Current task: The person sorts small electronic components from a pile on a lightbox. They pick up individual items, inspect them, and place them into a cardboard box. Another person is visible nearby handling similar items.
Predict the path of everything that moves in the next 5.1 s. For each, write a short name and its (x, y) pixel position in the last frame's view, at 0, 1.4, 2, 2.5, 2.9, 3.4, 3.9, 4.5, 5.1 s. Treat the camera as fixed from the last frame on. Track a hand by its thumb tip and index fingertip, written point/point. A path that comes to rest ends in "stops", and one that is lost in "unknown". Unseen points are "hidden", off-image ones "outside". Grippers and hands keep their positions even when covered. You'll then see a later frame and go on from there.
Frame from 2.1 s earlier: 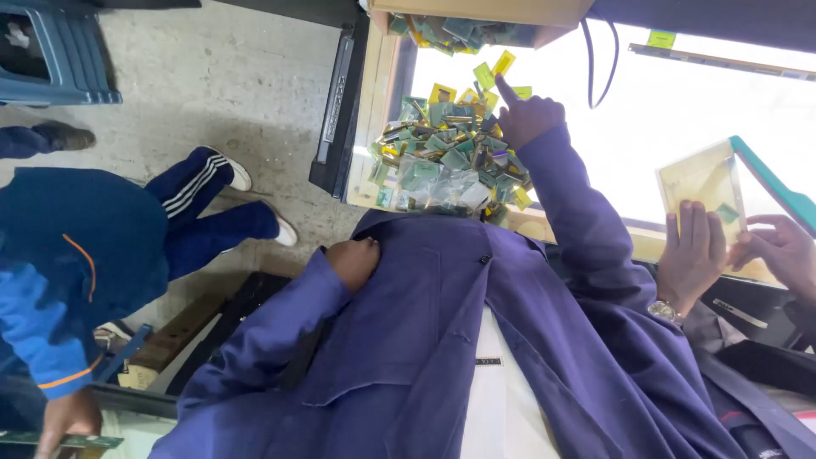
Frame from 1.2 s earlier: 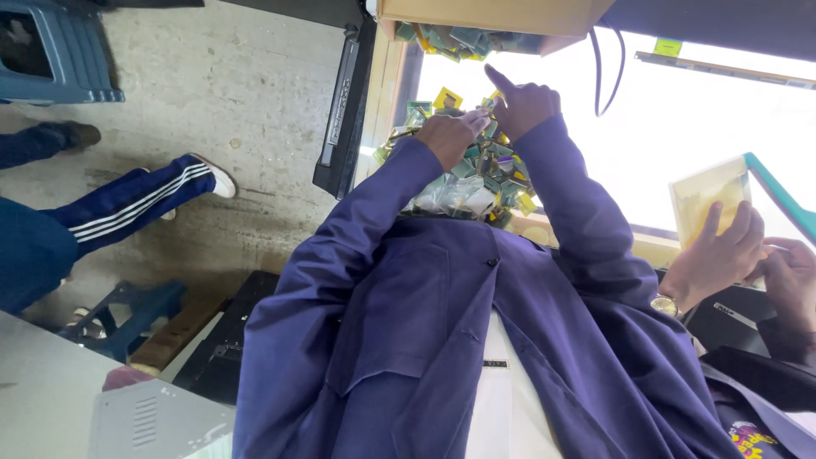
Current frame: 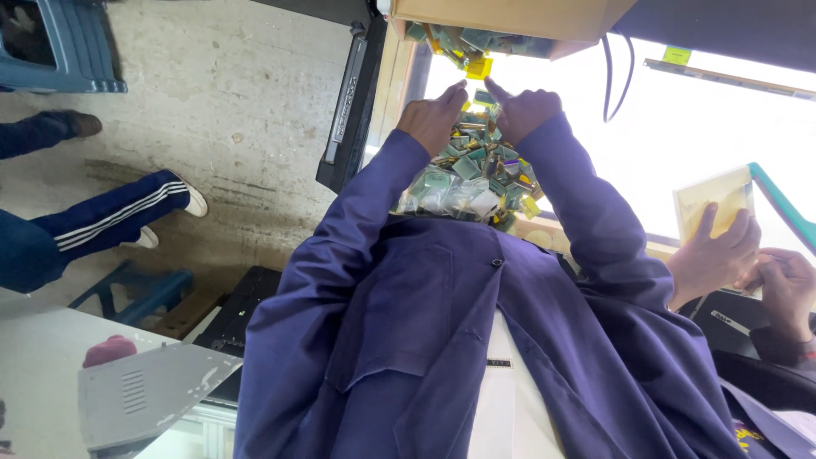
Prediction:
left hand: (446, 114)/(459, 100) (433, 124)/(452, 106) (437, 121)/(452, 105) (432, 124)/(453, 104) (422, 113)/(442, 93) (421, 117)/(440, 100) (423, 111)/(447, 87) (427, 114)/(446, 94) (420, 115)/(436, 102)
right hand: (506, 109)/(488, 79) (491, 108)/(470, 80) (497, 106)/(479, 78) (496, 113)/(472, 91) (496, 117)/(475, 97) (505, 113)/(482, 98) (489, 110)/(474, 88) (485, 117)/(470, 90) (503, 114)/(488, 93)

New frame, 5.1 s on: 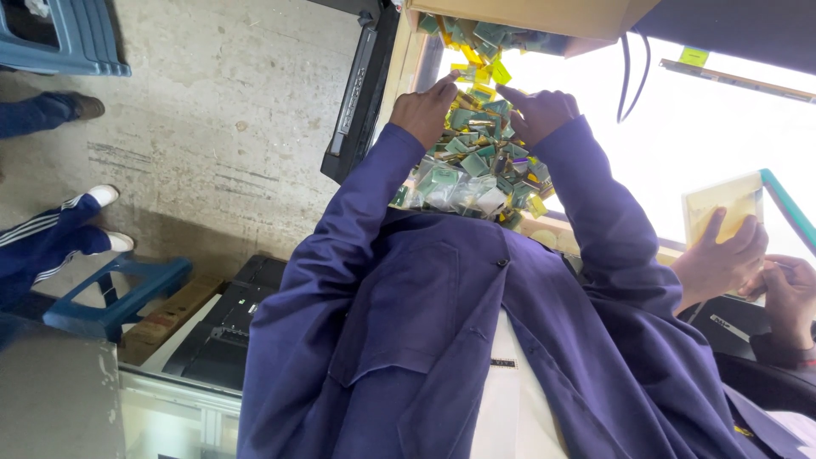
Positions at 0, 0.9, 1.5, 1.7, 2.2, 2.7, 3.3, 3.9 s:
yellow film chip: (500, 73) (507, 68) (500, 75) (487, 89) hidden hidden hidden hidden
left hand: (429, 108)/(446, 95) (429, 110)/(445, 93) (444, 113)/(461, 101) (437, 110)/(463, 81) (440, 116)/(464, 107) (430, 107)/(444, 94) (438, 107)/(454, 92) (430, 99)/(446, 80)
right hand: (515, 110)/(500, 88) (503, 115)/(491, 87) (523, 112)/(502, 79) (511, 114)/(492, 98) (486, 92)/(462, 50) (496, 104)/(468, 76) (509, 114)/(481, 86) (523, 115)/(494, 95)

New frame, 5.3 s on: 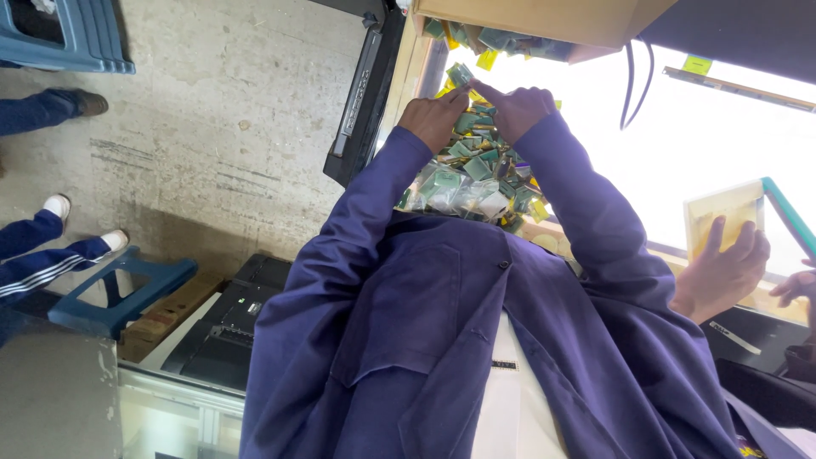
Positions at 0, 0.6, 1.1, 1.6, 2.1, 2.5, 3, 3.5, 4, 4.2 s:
green rectangular chip: hidden hidden (491, 74) (495, 72) (489, 79) (480, 93) hidden hidden hidden hidden
yellow film chip: (487, 59) (487, 59) (487, 59) (487, 59) (487, 59) (487, 59) (475, 79) (473, 92) hidden hidden
left hand: (442, 120)/(458, 108) (437, 112)/(450, 107) (434, 114)/(446, 110) (433, 105)/(448, 93) (441, 116)/(455, 108) (442, 115)/(473, 94) (444, 113)/(473, 91) (450, 113)/(471, 102) (449, 115)/(474, 95) (452, 119)/(469, 101)
right hand: (500, 110)/(474, 82) (507, 111)/(478, 86) (515, 114)/(494, 83) (529, 110)/(502, 83) (510, 121)/(493, 88) (516, 114)/(483, 102) (504, 120)/(480, 99) (516, 112)/(503, 75) (517, 117)/(492, 92) (524, 120)/(502, 93)

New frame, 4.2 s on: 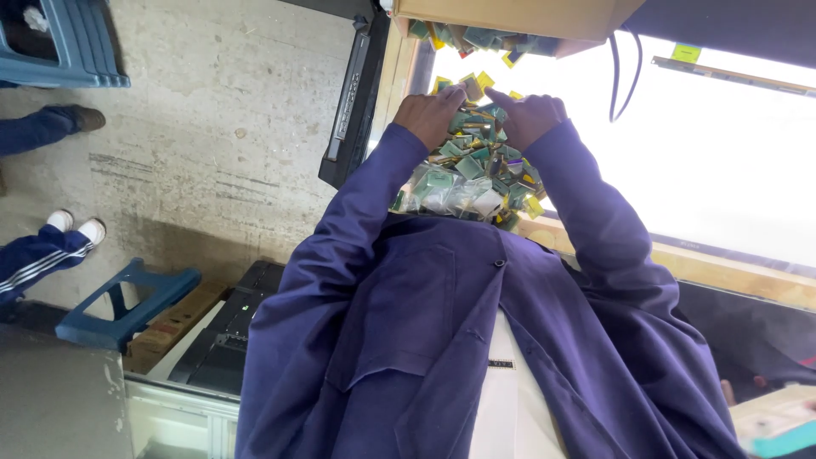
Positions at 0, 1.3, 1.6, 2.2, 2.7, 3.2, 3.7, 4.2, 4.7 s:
yellow film chip with black center: (513, 57) (500, 72) (500, 72) (499, 71) (500, 73) (507, 69) (485, 93) (485, 88) hidden
left hand: (440, 118)/(456, 100) (440, 116)/(465, 102) (438, 120)/(464, 103) (438, 114)/(460, 101) (439, 115)/(460, 101) (438, 114)/(461, 102) (437, 108)/(455, 89) (436, 110)/(455, 88) (433, 103)/(451, 88)
right hand: (513, 117)/(489, 90) (522, 117)/(501, 81) (519, 118)/(502, 81) (523, 116)/(507, 77) (535, 109)/(509, 72) (529, 114)/(514, 73) (521, 117)/(490, 94) (509, 107)/(494, 63) (518, 110)/(496, 85)

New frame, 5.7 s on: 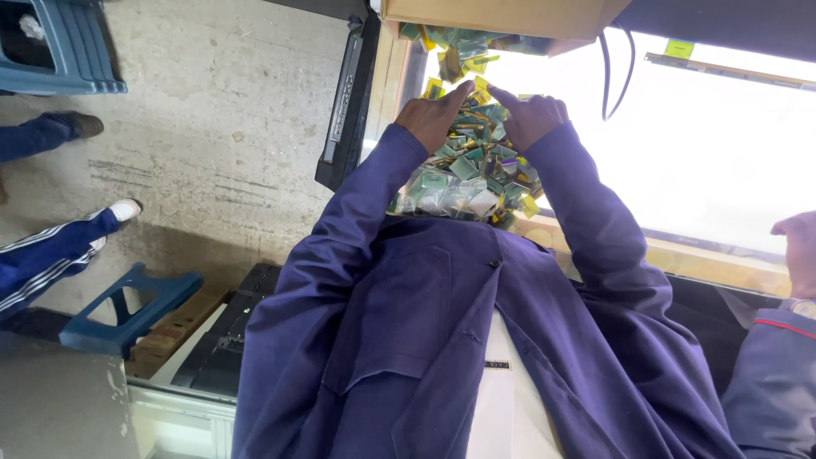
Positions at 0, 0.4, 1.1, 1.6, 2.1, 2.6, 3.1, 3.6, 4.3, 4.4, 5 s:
left hand: (436, 117)/(471, 83) (435, 119)/(470, 87) (435, 121)/(468, 87) (434, 120)/(469, 89) (424, 110)/(448, 82) (422, 112)/(452, 82) (421, 123)/(452, 94) (420, 124)/(446, 100) (426, 118)/(458, 94) (426, 118)/(453, 100) (424, 120)/(449, 107)
right hand: (519, 116)/(492, 88) (520, 111)/(495, 80) (515, 106)/(491, 74) (513, 115)/(483, 87) (510, 111)/(489, 80) (537, 109)/(508, 81) (504, 93)/(473, 65) (505, 85)/(476, 56) stops

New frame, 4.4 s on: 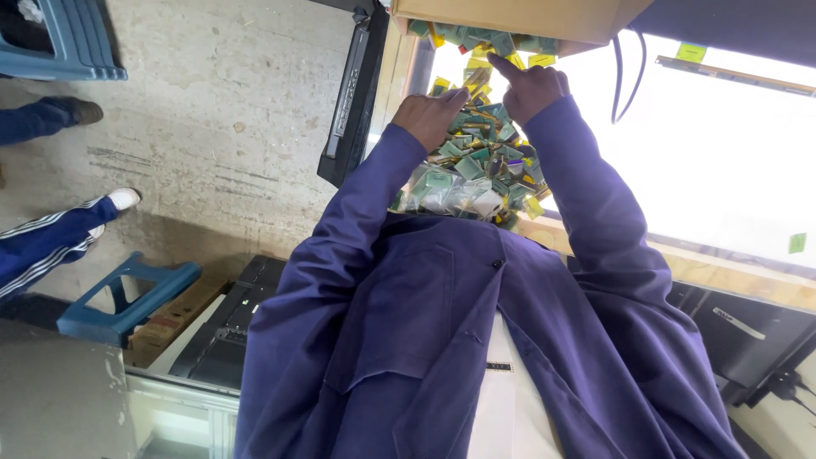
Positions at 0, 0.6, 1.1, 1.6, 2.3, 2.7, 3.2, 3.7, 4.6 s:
right hand: (518, 86)/(494, 57) (520, 87)/(491, 57) (519, 91)/(490, 69) (520, 93)/(493, 59) (513, 100)/(488, 67) (511, 107)/(487, 74) (525, 113)/(509, 76) (521, 122)/(505, 84) (539, 96)/(522, 53)

